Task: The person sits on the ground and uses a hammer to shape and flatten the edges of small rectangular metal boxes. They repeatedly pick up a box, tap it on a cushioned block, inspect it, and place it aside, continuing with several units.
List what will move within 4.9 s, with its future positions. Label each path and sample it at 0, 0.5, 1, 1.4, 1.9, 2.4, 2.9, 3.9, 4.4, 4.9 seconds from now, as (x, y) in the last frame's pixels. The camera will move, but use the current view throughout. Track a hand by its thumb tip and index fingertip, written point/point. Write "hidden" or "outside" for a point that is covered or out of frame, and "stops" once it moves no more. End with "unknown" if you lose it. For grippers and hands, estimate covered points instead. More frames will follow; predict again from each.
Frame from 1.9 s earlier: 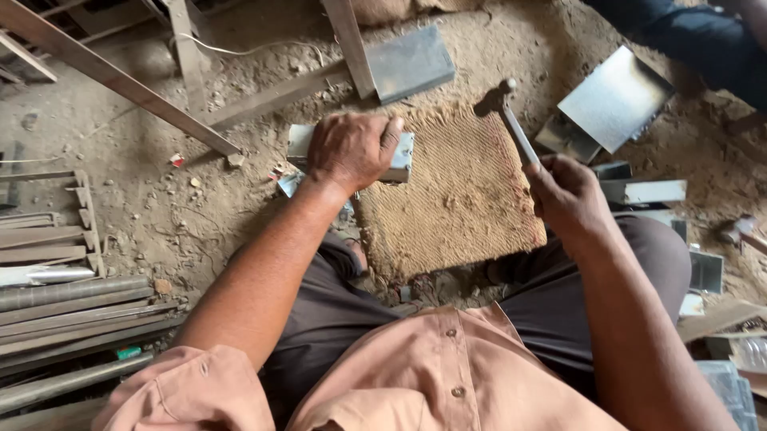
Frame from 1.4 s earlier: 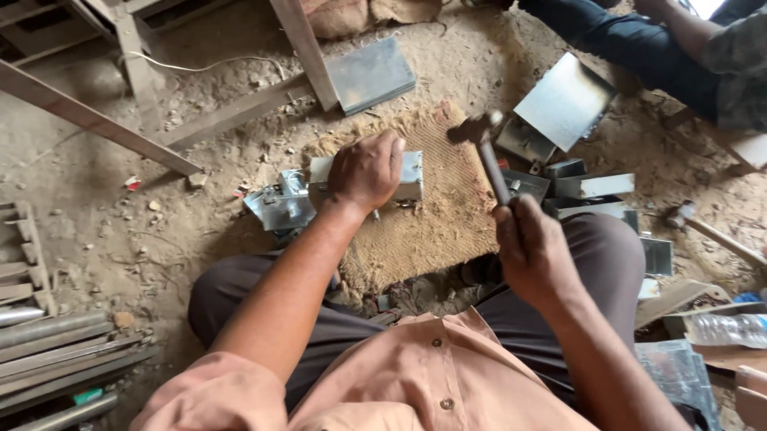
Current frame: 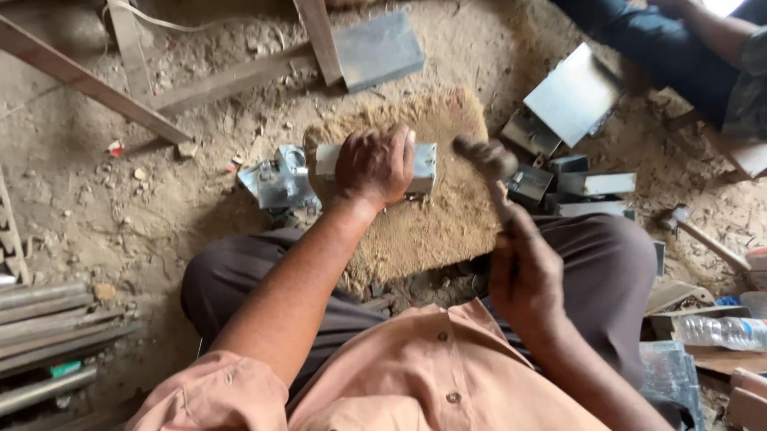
small rectangular sheet-metal box: (376, 166) (376, 174) (411, 157) (411, 175) (417, 175) (425, 161) (423, 161) (419, 169) (404, 166) (400, 218)
ball-peen hammer: (503, 206) (472, 210) (496, 203) (460, 218) (482, 209) (440, 223) (488, 194) (433, 200) (538, 176) (489, 194)
left hand: (411, 136)/(404, 140) (412, 137)/(404, 151) (416, 200)/(385, 174) (418, 217)/(397, 172) (418, 218)/(403, 170) (428, 207)/(402, 167) (424, 206)/(399, 160) (421, 210)/(400, 162) (409, 212)/(397, 163) (339, 192)/(389, 185)
right hand: (505, 241)/(502, 207) (479, 238)/(477, 221) (509, 245)/(500, 218) (483, 256)/(476, 212) (489, 249)/(486, 198) (460, 257)/(451, 215) (501, 227)/(496, 184) (457, 237)/(449, 194) (521, 212)/(517, 205) (464, 244)/(481, 226)

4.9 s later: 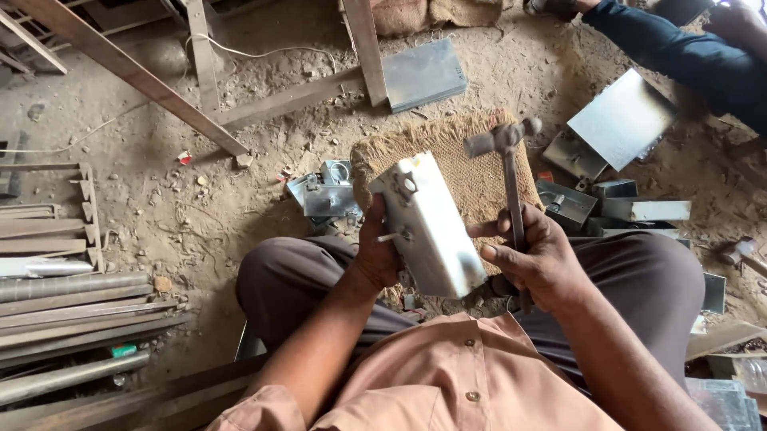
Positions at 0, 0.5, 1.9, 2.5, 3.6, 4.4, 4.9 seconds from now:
small rectangular sheet-metal box: (428, 225) (455, 236) (339, 212) (338, 210) (344, 207) (346, 209) (334, 207)
ball-peen hammer: (514, 204) (505, 202) (472, 187) (445, 161) (450, 178) (442, 210) (466, 224)
left hand: (373, 198)/(419, 195) (425, 217)/(448, 223) (298, 221)/(312, 207) (295, 215)/(310, 206) (298, 214)/(314, 203) (304, 214)/(315, 203) (263, 221)/(308, 196)
right hand: (488, 250)/(505, 235) (486, 245)/(498, 233) (482, 214)/(477, 185) (455, 182)/(444, 155) (459, 204)/(450, 177) (450, 226)/(445, 200) (439, 252)/(452, 192)

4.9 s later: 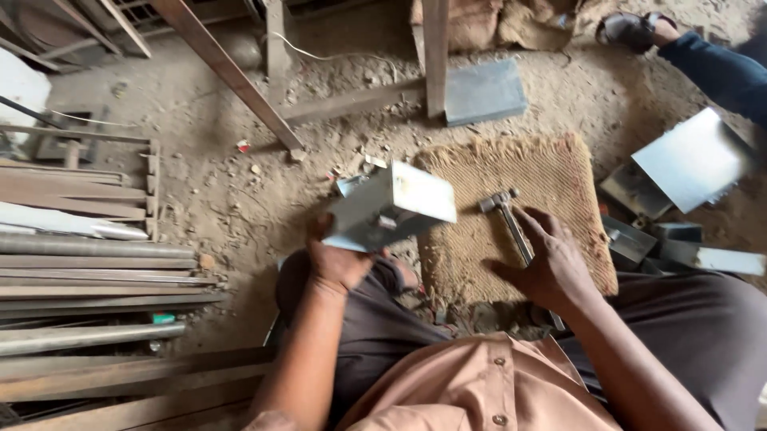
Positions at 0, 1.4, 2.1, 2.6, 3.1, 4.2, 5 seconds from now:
small rectangular sheet-metal box: (391, 208) (446, 200) (449, 183) (454, 207) (462, 213) (403, 197) (404, 200)
ball-peen hammer: (520, 244) (513, 239) (513, 239) (513, 239) (513, 239) (524, 252) (486, 251)
left hand: (324, 212)/(367, 194) (400, 240)/(423, 218) (430, 248)/(425, 213) (441, 247)/(427, 227) (434, 253)/(427, 222) (379, 187)/(377, 197) (410, 186)/(387, 211)
right hand: (488, 268)/(509, 210) (489, 243)/(504, 209) (459, 205)/(445, 186) (488, 220)/(467, 212) (500, 215)/(485, 213) (527, 277)/(536, 263) (499, 268)/(496, 259)

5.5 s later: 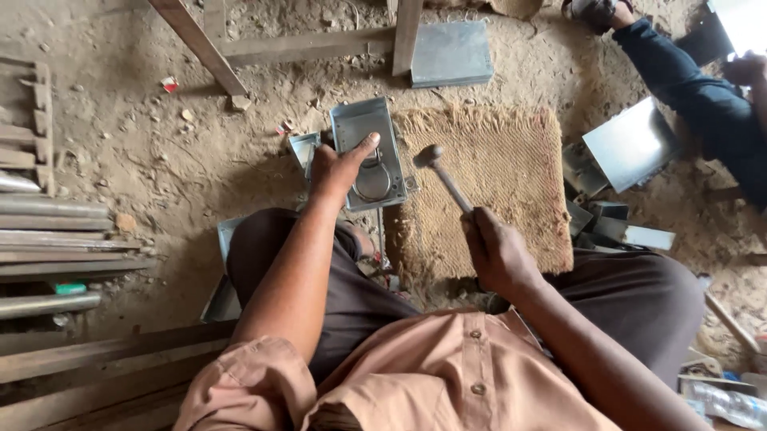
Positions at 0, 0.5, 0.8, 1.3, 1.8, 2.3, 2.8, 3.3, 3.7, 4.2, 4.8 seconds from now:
small rectangular sheet-metal box: (368, 154) (377, 152) (432, 172) (482, 176) (468, 179) stops
ball-peen hammer: (461, 201) (514, 194) (506, 195) (489, 201) (473, 208) stops
left hand: (374, 138)/(347, 167) (351, 114)/(358, 130) (430, 135)/(417, 138) (509, 171)/(461, 137) (506, 193)/(476, 143) (483, 199)/(458, 148) (486, 203)/(456, 149) (484, 205)/(456, 150) (486, 204)/(456, 150) (490, 202)/(460, 150) (491, 201)/(462, 148)
right hand: (465, 222)/(467, 223) (506, 217)/(507, 223) (501, 210)/(514, 191) (460, 230)/(487, 172) (452, 207)/(444, 179) (452, 207)/(440, 197) stops

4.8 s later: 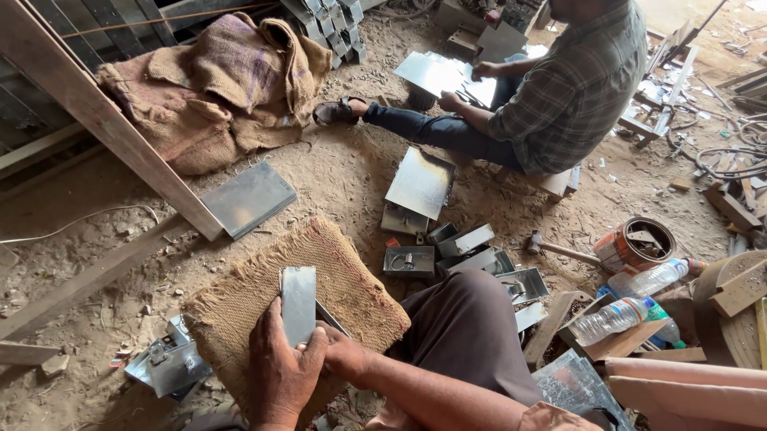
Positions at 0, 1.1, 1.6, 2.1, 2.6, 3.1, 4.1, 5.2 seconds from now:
small rectangular sheet-metal box: (298, 312) (295, 311) (295, 311) (295, 312) (295, 311) (297, 310) (296, 310) (287, 335)
left hand: (318, 328)/(273, 299) (317, 327)/(269, 298) (316, 328)/(270, 299) (315, 328)/(269, 299) (316, 327)/(270, 299) (318, 326)/(272, 297) (315, 325)/(270, 296) (212, 387)/(199, 327)
right hand: (301, 346)/(298, 336) (299, 346)/(296, 334) (298, 346)/(296, 337) (297, 345)/(296, 337) (297, 344)/(296, 335) (297, 343)/(295, 335) (297, 343)/(294, 333) (303, 364)/(290, 333)

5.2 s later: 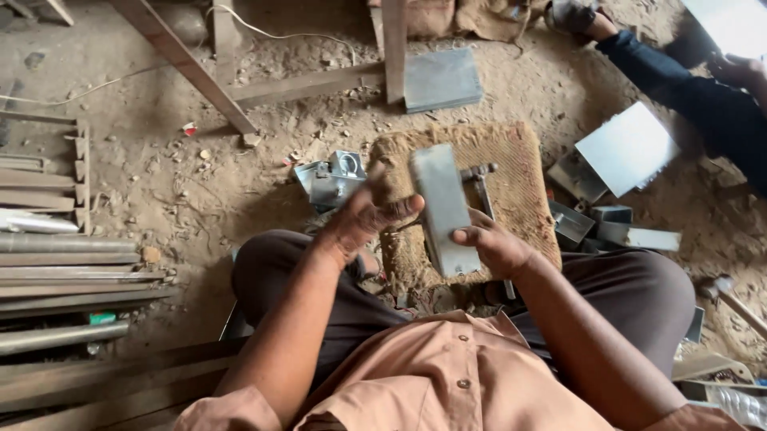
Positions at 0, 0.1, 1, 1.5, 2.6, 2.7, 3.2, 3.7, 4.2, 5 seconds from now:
small rectangular sheet-metal box: (445, 210) (419, 219) (320, 190) (336, 192) (343, 188) (346, 188) (349, 189) (326, 193) (457, 205) (460, 214)
ball-peen hammer: (491, 219) (491, 219) (493, 223) (491, 226) (449, 200) (448, 209) (438, 232) (472, 225) (516, 216) (504, 215)
left hand: (411, 204)/(387, 160) (404, 217)/(411, 182) (296, 182)/(310, 181) (320, 180)/(328, 181) (332, 179)/(326, 181) (334, 177)/(330, 179) (335, 177)/(332, 181) (300, 183)/(320, 183) (397, 198)/(460, 200) (399, 211)/(462, 211)
right hand: (457, 238)/(438, 211) (441, 245)/(426, 204) (493, 244)/(503, 230) (487, 233)/(475, 233) (460, 226)/(463, 217) (455, 232)/(458, 222) (445, 249)/(445, 233) (476, 247)/(475, 240) (527, 250)/(529, 206) (521, 252)/(514, 215)

